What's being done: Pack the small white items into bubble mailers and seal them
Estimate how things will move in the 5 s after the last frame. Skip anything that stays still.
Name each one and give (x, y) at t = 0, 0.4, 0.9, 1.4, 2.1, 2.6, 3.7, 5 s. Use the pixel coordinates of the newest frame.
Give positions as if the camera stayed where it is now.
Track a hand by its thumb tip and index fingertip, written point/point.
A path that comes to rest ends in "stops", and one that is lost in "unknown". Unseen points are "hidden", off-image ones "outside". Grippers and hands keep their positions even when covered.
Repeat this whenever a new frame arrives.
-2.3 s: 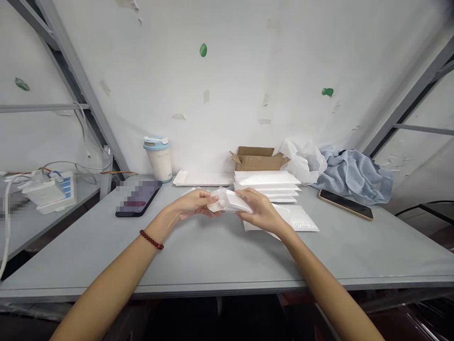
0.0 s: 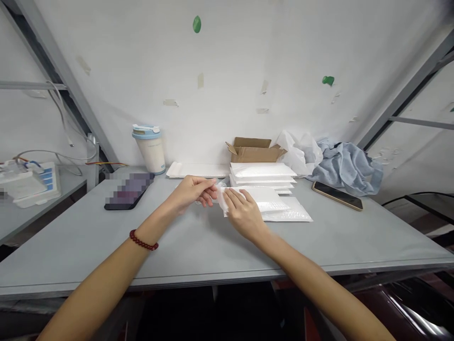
white bubble mailer: (254, 201) (260, 202) (275, 202) (296, 210) (277, 203) stops
left hand: (219, 181)/(216, 192) (224, 200)/(233, 193) (227, 202)/(225, 212) (243, 210)/(241, 222) (244, 206)/(238, 222) (248, 216)/(245, 212) (249, 192)/(245, 189) (221, 157)/(224, 161)
right hand: (229, 202)/(220, 195) (233, 198)/(229, 200) (226, 200)/(234, 189) (231, 196)/(235, 205) (251, 193)/(257, 197) (260, 233)/(247, 192) (251, 233)/(243, 194) (253, 230)/(240, 194)

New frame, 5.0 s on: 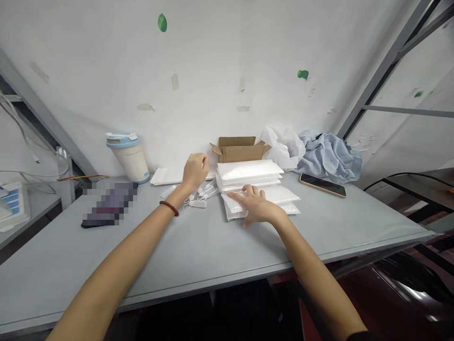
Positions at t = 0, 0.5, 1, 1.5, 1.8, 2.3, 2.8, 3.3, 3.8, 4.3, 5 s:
white bubble mailer: (180, 174) (180, 174) (181, 173) (142, 177) (127, 182) (173, 201) (208, 219) (220, 212) (226, 210) (221, 213) (209, 213)
left hand: (206, 159)/(209, 162) (194, 179)/(195, 179) (189, 174)/(193, 176) (169, 178)/(179, 175) (187, 180)/(191, 180) (176, 195)/(181, 192) (200, 199)/(197, 208) (170, 191)/(168, 192) (173, 193)/(168, 200) (193, 196)/(192, 200) (172, 188)/(169, 183)
right hand: (243, 229)/(228, 194) (239, 235)/(228, 193) (208, 226)/(207, 216) (211, 190)/(208, 175) (219, 184)/(209, 177) (209, 206)/(198, 187) (209, 223)/(198, 193) (218, 200)/(217, 183) (218, 202)/(217, 185) (214, 210)/(210, 190) (214, 201)/(214, 183)

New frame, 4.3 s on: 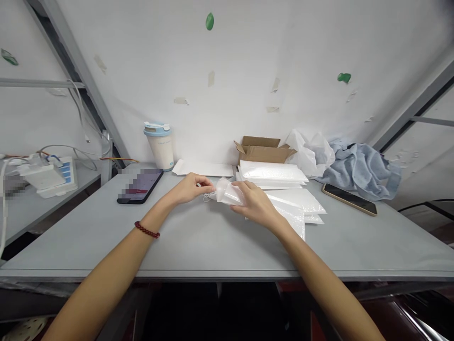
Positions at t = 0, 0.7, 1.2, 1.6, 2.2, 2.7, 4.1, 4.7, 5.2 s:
white bubble mailer: (264, 206) (263, 205) (262, 207) (259, 205) (260, 206) (267, 208) (258, 203) (256, 204) (252, 204)
small white wrapped item: hidden (192, 179) (192, 167) (213, 178) hidden hidden hidden hidden hidden
small white wrapped item: (218, 198) (218, 198) (218, 198) (219, 197) (220, 195) (221, 194) (216, 176) (209, 176) (207, 174)
left hand: (216, 189)/(214, 193) (194, 179)/(191, 175) (200, 173)/(197, 161) (222, 180)/(215, 174) (219, 181)/(222, 181) (216, 204)/(226, 199) (214, 170)/(209, 171) (206, 164)/(202, 164) (200, 160)/(197, 161)
right hand: (234, 206)/(232, 186) (236, 197)/(237, 180) (233, 201)/(235, 183) (232, 203)/(232, 185) (234, 201)/(234, 183) (242, 189)/(245, 175) (231, 199)/(231, 181) (229, 199)/(230, 181) (228, 205)/(227, 182)

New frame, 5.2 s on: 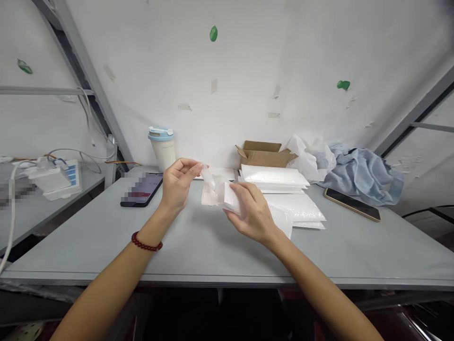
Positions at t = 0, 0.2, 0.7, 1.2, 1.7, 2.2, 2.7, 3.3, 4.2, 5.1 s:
white bubble mailer: (253, 208) (253, 208) (260, 210) (261, 212) (255, 242) (264, 254) (288, 240) (299, 188) (306, 202) (295, 202)
small white wrapped item: (209, 178) (211, 180) (222, 185) hidden hidden hidden hidden hidden hidden hidden
left hand: (202, 165)/(200, 165) (208, 169)/(204, 168) (223, 179)/(222, 187) (225, 187)/(227, 197) (227, 196)/(224, 175) (229, 198)/(235, 190) (231, 192)/(233, 189) (230, 185)/(225, 193) (259, 204)/(253, 212) (249, 190)/(247, 204)
right hand: (230, 209)/(229, 186) (229, 208)/(229, 186) (233, 203)/(233, 186) (229, 206)/(231, 186) (236, 191)/(234, 193) (239, 191)/(238, 187) (236, 194)/(232, 196) (301, 167)/(294, 168) (299, 189)/(305, 187) (297, 187)/(310, 183)

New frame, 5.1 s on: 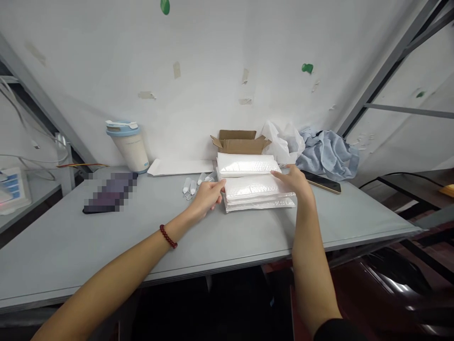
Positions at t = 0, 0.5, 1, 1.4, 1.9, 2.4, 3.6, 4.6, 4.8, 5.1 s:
white bubble mailer: (256, 186) (271, 185) stops
white bubble mailer: (182, 167) (182, 167) (184, 165) (186, 155) (206, 167) (224, 177) (240, 197) (247, 191) stops
small white wrapped item: (193, 187) (193, 187) (193, 187) (193, 187) hidden hidden hidden (193, 181) (188, 153) (194, 167)
left hand: (225, 179)/(224, 193) (181, 172)/(180, 173) (177, 170)/(179, 174) (170, 165)/(172, 166) (199, 180)/(202, 182) (190, 171)/(190, 163) (205, 182)/(195, 189) (191, 184)/(186, 190) (182, 162)/(180, 170) (187, 165)/(186, 173)
right hand: (272, 172)/(283, 167) (266, 159)/(266, 159) (248, 166)/(247, 168) (233, 177)/(230, 174) (218, 192)/(206, 188) (239, 182)/(230, 186) (214, 200)/(213, 183) (222, 186)/(226, 170) stops

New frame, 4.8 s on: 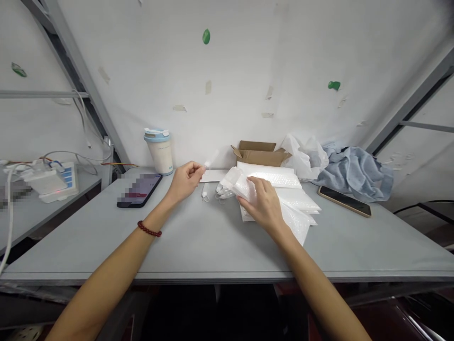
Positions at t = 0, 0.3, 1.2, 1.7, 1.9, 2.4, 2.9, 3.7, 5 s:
white bubble mailer: (268, 203) (267, 203) (267, 204) (267, 205) (265, 207) (268, 199) (268, 200) (265, 205) (262, 210)
small white wrapped item: (211, 160) (215, 174) hidden hidden hidden hidden hidden hidden hidden
small white wrapped item: (205, 190) (205, 190) (206, 189) (206, 168) (219, 184) hidden hidden hidden hidden
small white wrapped item: (226, 195) (226, 195) (226, 195) (226, 195) (226, 195) (226, 195) (228, 196) (212, 176) hidden
left hand: (206, 169)/(203, 175) (211, 172)/(208, 179) (206, 196)/(199, 200) (202, 173)/(195, 180) (213, 183)/(207, 189) (219, 182)/(220, 184) (222, 200)/(221, 206) (209, 171)/(210, 173) (226, 186)/(222, 200)
right hand: (241, 195)/(246, 179) (239, 195)/(245, 179) (239, 195)/(246, 181) (238, 197)/(243, 182) (236, 199)/(240, 185) (243, 191)/(251, 178) (244, 190)/(253, 176) (237, 197)/(241, 183) (234, 200)/(235, 188)

